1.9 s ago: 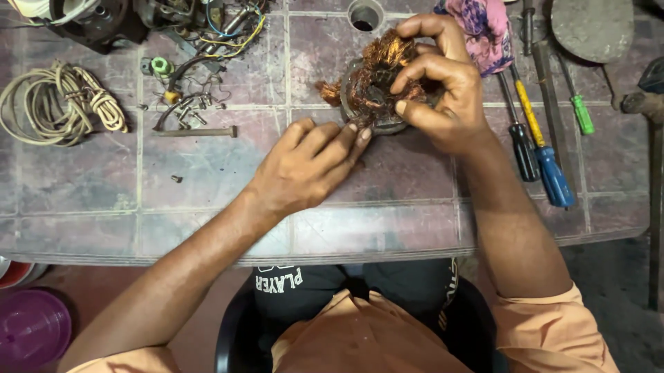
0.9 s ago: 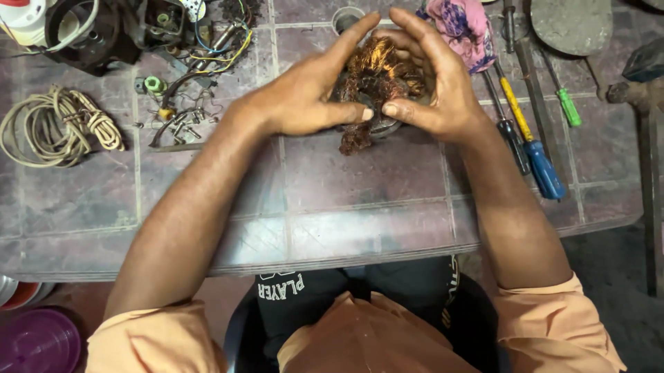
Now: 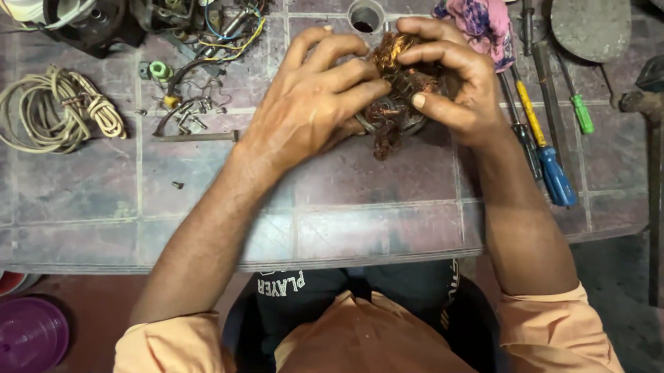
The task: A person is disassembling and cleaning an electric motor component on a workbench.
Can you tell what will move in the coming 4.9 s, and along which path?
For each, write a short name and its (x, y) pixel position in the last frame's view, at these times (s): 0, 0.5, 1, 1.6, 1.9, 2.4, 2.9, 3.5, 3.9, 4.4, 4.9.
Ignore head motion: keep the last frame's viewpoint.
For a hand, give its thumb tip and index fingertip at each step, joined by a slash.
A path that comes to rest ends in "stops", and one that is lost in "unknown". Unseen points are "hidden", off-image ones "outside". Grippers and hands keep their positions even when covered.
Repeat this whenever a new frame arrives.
electric motor with copper windings: (394, 91) (390, 81) (370, 78) (379, 72) (381, 71) (383, 75) (390, 74) (404, 75) (400, 76) (396, 80) (403, 79)
left hand: (360, 131)/(385, 83) (375, 134)/(384, 91) (348, 143)/(337, 5) (361, 130)/(362, 21) (346, 92)/(339, 6) (336, 90)/(332, 7) (339, 76)/(335, 52) (410, 129)/(409, 86) (402, 113)/(382, 108) (374, 98)/(358, 35) (369, 87)/(326, 7)
right hand: (416, 99)/(403, 57) (412, 83)/(403, 54) (397, 103)/(410, 71) (400, 90)/(404, 72) (398, 95)/(412, 45) (407, 73)/(433, 2) (438, 39)/(439, 33) (432, 125)/(425, 64) (416, 115)/(426, 96) (416, 102)/(426, 78) (434, 98)/(447, 13)

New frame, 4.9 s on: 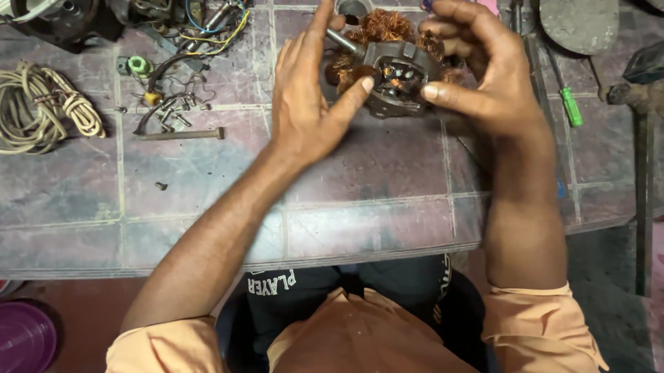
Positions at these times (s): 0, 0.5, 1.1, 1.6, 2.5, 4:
electric motor with copper windings: (397, 75) (396, 74) (391, 67) (375, 73) (365, 48) (380, 55)
left hand: (364, 83)/outside (378, 113)/outside (369, 98)/(351, 27) (326, 74)/(328, 13) (358, 82)/(331, 7) (368, 97)/(348, 26)
right hand: (428, 94)/(442, 7) (424, 117)/(429, 16) (396, 113)/(419, 27) (396, 77)/(394, 43) (443, 74)/(438, 21) (443, 66)/(454, 51)

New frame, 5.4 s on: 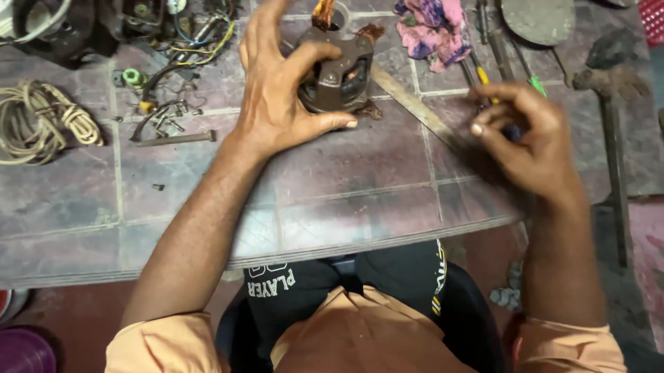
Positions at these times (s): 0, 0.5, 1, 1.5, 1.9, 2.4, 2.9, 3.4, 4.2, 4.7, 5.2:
electric motor with copper windings: (335, 73) (350, 72) (340, 74) (327, 59) (321, 58) (326, 60) (330, 49) (325, 48) (324, 45) (325, 37) (322, 37)
long yellow screwdriver with blue handle: (492, 97) (519, 112) (525, 125) (471, 191) (434, 190) (413, 193) (411, 195) (388, 186) (401, 179) (409, 162) (437, 158)
left hand: (353, 130)/(336, 52) (349, 118)/(335, 49) (345, 119)/(331, 20) (341, 100)/(320, 17) (333, 98)/(309, 16) (339, 104)/(312, 15) (354, 94)/(316, 9) (349, 37)/(315, 9) (356, 66)/(296, 6) (355, 83)/(285, 6) (344, 50)/(299, 14)
right hand: (481, 124)/(480, 97) (501, 134)/(514, 117) (543, 166)/(550, 134) (497, 224)/(507, 202) (482, 217)/(480, 194) (471, 222)/(462, 193) (439, 231)/(433, 195) (396, 233)/(401, 194) (404, 217)/(417, 176) (414, 193)/(416, 161) (441, 177)/(439, 150)

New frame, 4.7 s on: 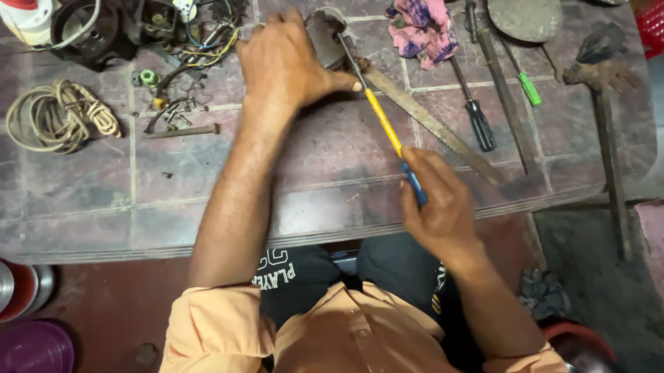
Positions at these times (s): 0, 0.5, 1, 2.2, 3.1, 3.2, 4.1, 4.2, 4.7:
electric motor with copper windings: (326, 46) (322, 45) (325, 61) (329, 62) (336, 96) (340, 93) (337, 103) stops
long yellow screwdriver with blue handle: (388, 126) (403, 115) (378, 145) (424, 109) (434, 106) (438, 97) (433, 96) (425, 107) (403, 97)
left hand: (353, 85)/(290, 20) (343, 56)/(303, 26) (345, 85)/(314, 28) (355, 98)/(309, 33) (352, 114)/(323, 66) (354, 122)/(328, 72) (355, 132)/(322, 81) (356, 131)/(322, 77) (356, 143)/(323, 84)
right hand: (408, 181)/(407, 149) (430, 163)/(427, 136) (395, 200)/(395, 166) (458, 160)/(447, 119) (490, 151)/(489, 126) (493, 147)/(489, 118) (483, 114)/(467, 124) (473, 125)/(456, 133) (453, 128)/(448, 100)

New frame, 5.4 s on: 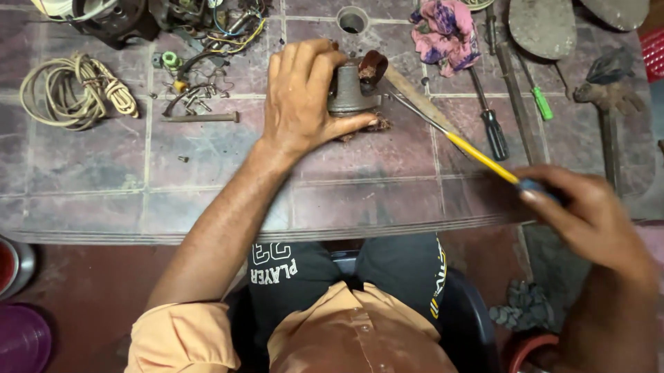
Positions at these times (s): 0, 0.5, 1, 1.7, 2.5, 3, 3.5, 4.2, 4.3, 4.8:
electric motor with copper windings: (353, 89) (355, 99) (349, 102) (353, 101) (348, 96) (331, 71) (332, 75) (327, 67) (328, 66) (334, 72)
long yellow screwdriver with blue handle: (486, 161) (456, 111) (459, 120) stops
left hand: (374, 122)/(341, 58) (369, 140)/(347, 76) (369, 151)/(347, 78) (369, 145)/(346, 73) (368, 145)/(342, 70) (365, 117)/(307, 51) (364, 128)/(306, 57) (323, 68)/(312, 59) (320, 67)/(314, 58) (325, 71)/(303, 83)
right hand: (523, 194)/(517, 172) (455, 122)/(464, 97) (373, 88)/(369, 79) (387, 33)/(369, 73) (411, 35)/(391, 34) (381, 82)/(388, 109) (364, 95)/(358, 124) (327, 94)/(351, 110) (325, 98)/(348, 111) (334, 107)/(355, 125)

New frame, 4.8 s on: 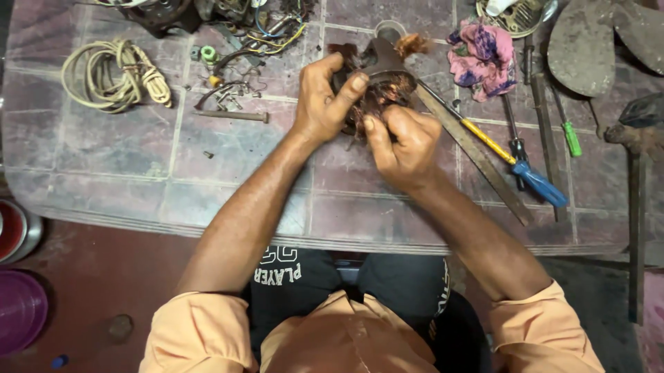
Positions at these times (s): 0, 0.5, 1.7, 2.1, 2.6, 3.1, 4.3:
electric motor with copper windings: (373, 81) (363, 80) (369, 84) (372, 85) (383, 87) (393, 96) (384, 94)
left hand: (365, 78)/(339, 87) (381, 103)/(337, 67) (377, 95)/(350, 92) (394, 119)/(356, 58) (400, 134)/(357, 50) (352, 128)/(340, 113) (346, 108)/(330, 85)
right hand: (370, 115)/(388, 135) (353, 133)/(382, 124) (358, 131)/(378, 140) (361, 167)/(401, 149) (376, 147)/(418, 46) (407, 134)/(417, 45) (385, 133)/(403, 46)

